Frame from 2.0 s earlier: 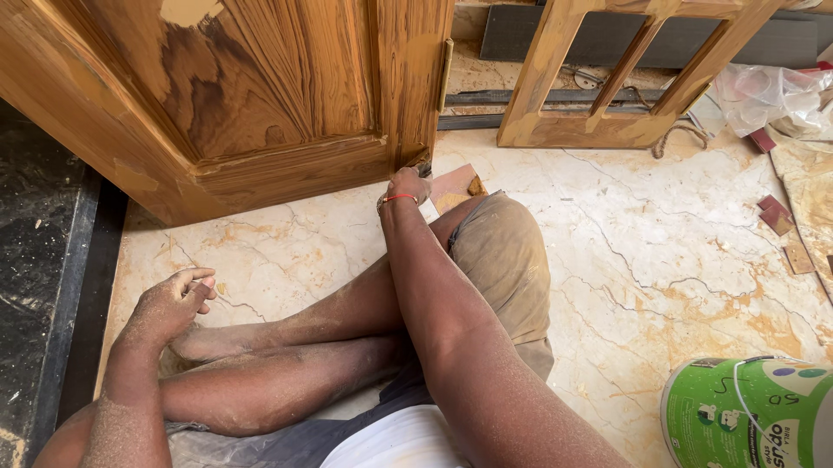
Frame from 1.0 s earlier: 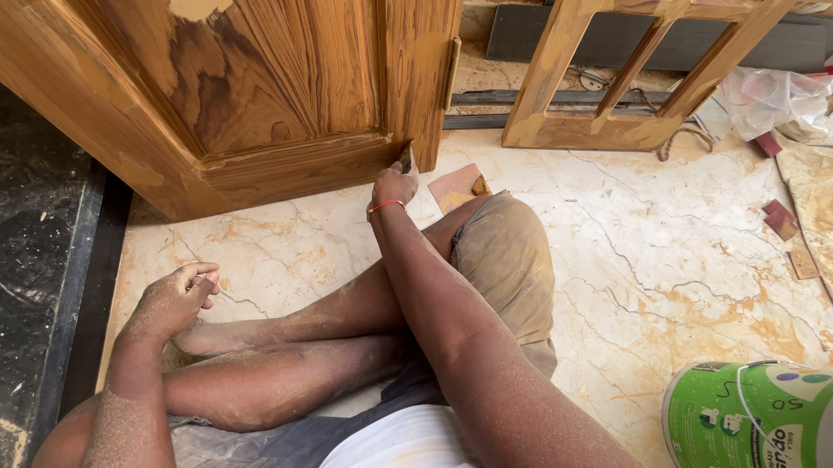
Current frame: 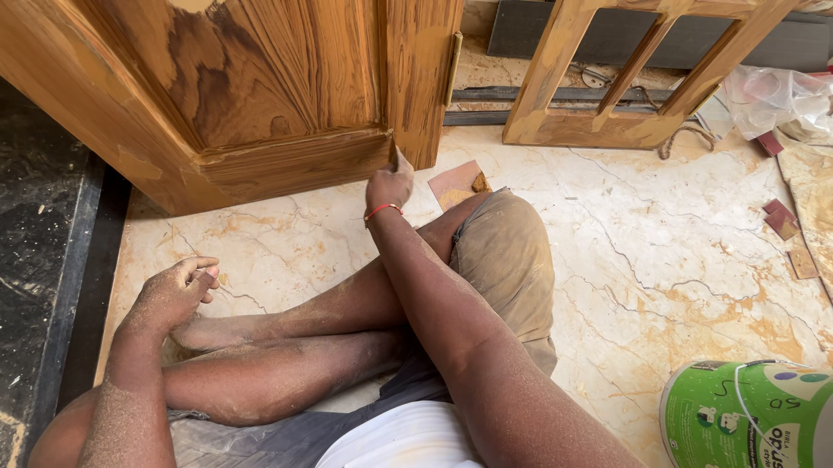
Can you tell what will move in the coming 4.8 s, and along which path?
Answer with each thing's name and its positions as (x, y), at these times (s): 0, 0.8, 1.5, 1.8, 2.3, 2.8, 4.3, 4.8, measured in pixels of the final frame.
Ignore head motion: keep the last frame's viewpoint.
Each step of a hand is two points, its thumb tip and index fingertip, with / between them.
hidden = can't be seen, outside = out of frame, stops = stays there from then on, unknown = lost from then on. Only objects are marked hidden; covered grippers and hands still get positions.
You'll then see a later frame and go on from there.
metal putty scraper blade: (398, 160) (378, 183) (377, 185) (376, 183) (381, 187) (393, 182) (382, 188) (383, 171)
right hand: (392, 168)/(396, 148) (377, 187)/(377, 186) (377, 185)/(376, 187) (377, 182)/(377, 184) (374, 186)/(372, 186) (390, 182)/(389, 179) (379, 183)/(373, 191) (377, 163)/(376, 162)

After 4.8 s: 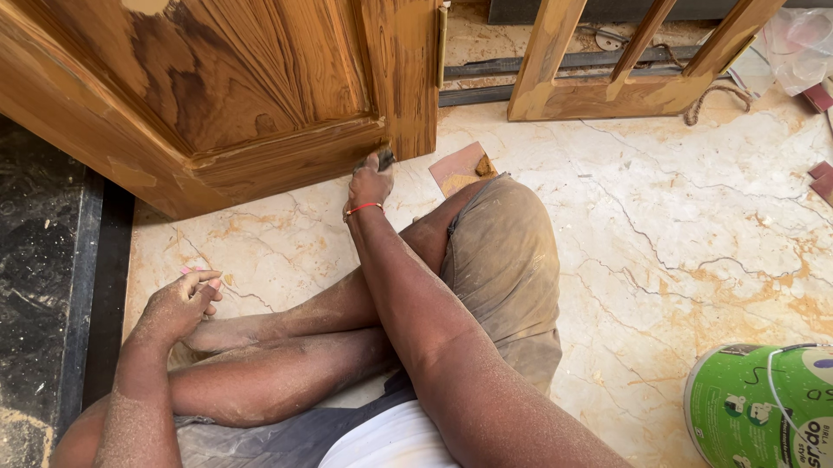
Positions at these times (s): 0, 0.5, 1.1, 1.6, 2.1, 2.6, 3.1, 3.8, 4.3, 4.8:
metal putty scraper blade: (381, 160) (390, 175) (384, 167) (379, 150) (373, 135) (386, 157) (388, 167) (382, 163) (378, 144) (390, 172)
right hand: (375, 152)/(374, 151) (381, 169)/(372, 171) (375, 164)/(375, 164) (369, 149)/(375, 149) (358, 155)/(375, 129) (379, 155)/(385, 151) (382, 165)/(386, 163) (369, 165)/(380, 158) (366, 152)/(380, 137) (380, 167)/(382, 167)

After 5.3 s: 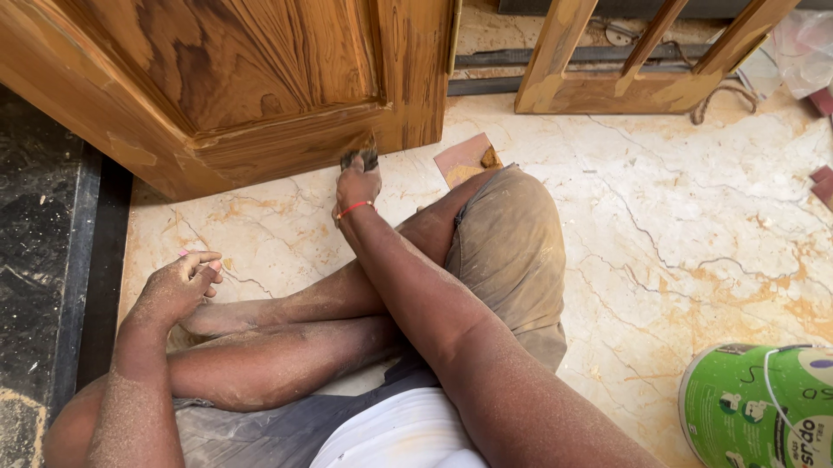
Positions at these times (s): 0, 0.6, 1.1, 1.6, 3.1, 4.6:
metal putty scraper blade: (361, 159) (366, 163) (376, 159) (344, 155) (306, 155) (276, 130)
left hand: (217, 266)/(217, 260) (214, 255)/(216, 246) (213, 256)/(214, 248) (215, 255)/(215, 248) (182, 240)/(185, 238) (179, 241)/(182, 238)
right hand: (356, 159)/(357, 154) (359, 160)/(359, 158) (372, 157)/(373, 158) (342, 158)/(343, 154) (306, 153)/(302, 146) (301, 129)/(252, 119)

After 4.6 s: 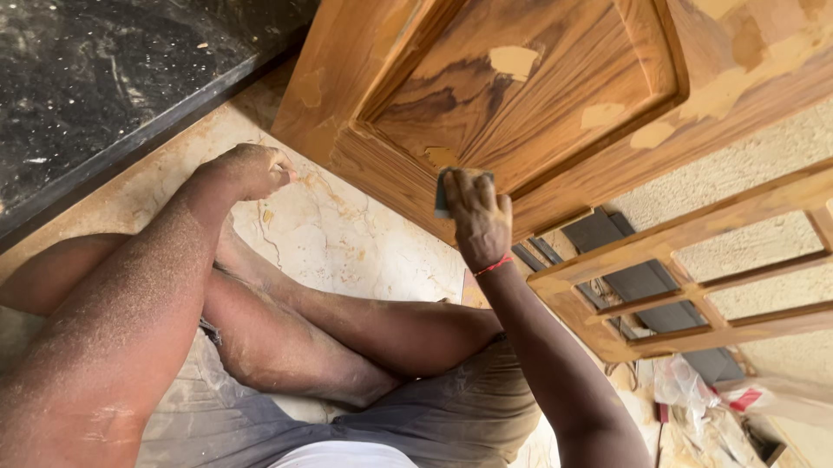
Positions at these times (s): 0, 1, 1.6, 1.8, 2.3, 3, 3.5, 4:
metal putty scraper blade: (456, 190) (452, 187) (439, 175) (434, 188) (426, 174) (429, 174) (422, 205) (465, 203)
right hand: (469, 205)/(451, 170) (458, 198)/(448, 165) (444, 186)/(435, 151) (439, 196)/(429, 164) (429, 184)/(420, 150) (446, 183)/(433, 149) (429, 214)/(417, 187) (464, 212)/(456, 208)

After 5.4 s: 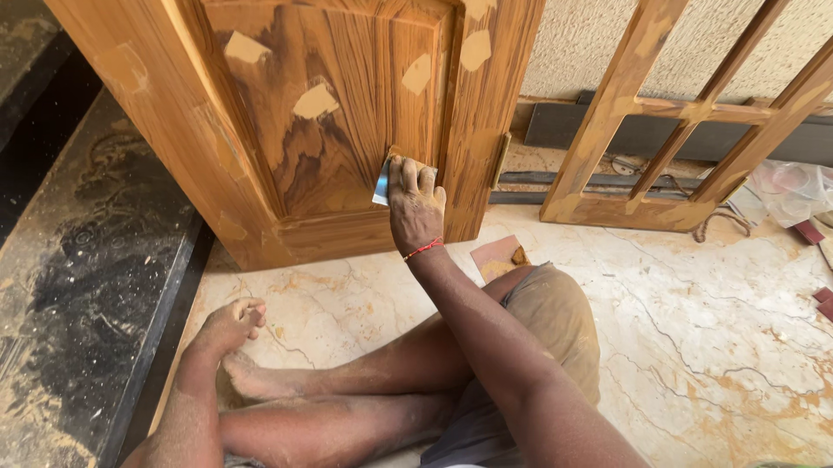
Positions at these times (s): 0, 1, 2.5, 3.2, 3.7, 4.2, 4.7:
metal putty scraper blade: (389, 181) (396, 204) (380, 96) (365, 152) (383, 80) (376, 189) (403, 186)
right hand: (407, 195)/(402, 158) (412, 213)/(394, 181) (391, 127)/(394, 69) (384, 171)/(379, 126) (407, 96)/(383, 57) (392, 194)/(374, 164) (399, 193)/(396, 202)

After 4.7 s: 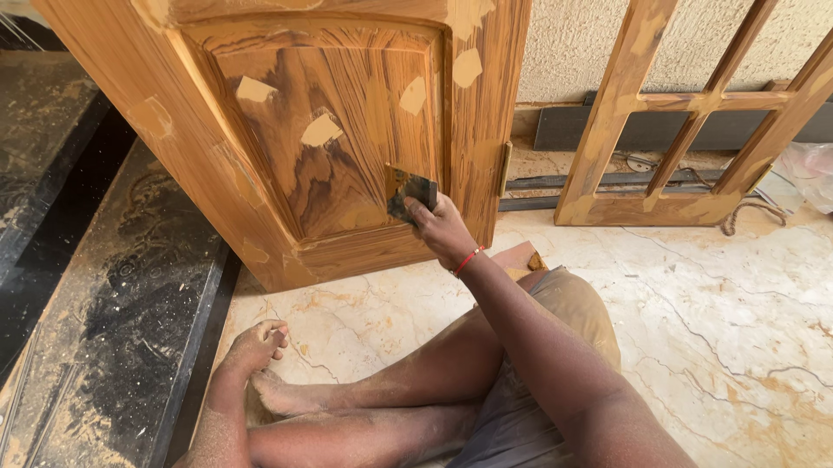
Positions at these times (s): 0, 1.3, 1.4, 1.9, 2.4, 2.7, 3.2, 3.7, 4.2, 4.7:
metal putty scraper blade: (410, 194) (407, 213) (405, 211) (372, 243) (336, 281) (324, 306) (307, 321) (297, 329) (296, 330) (300, 322)
left hand: (285, 330)/(282, 327) (284, 333)/(282, 331) (284, 333)/(281, 331) (286, 329)/(285, 325) (310, 320)/(323, 306) (304, 329)/(320, 321) (284, 336)/(300, 329) (280, 340)/(301, 328) (279, 342)/(300, 326) (277, 331)/(293, 318)
right hand: (406, 201)/(404, 210) (411, 202)/(407, 205) (411, 201)/(405, 206) (377, 234)/(371, 235) (341, 274)/(331, 268) (328, 304)/(318, 300) (332, 303)/(324, 306) (323, 318)/(315, 317) (324, 318)/(316, 318) (334, 285)/(319, 270)

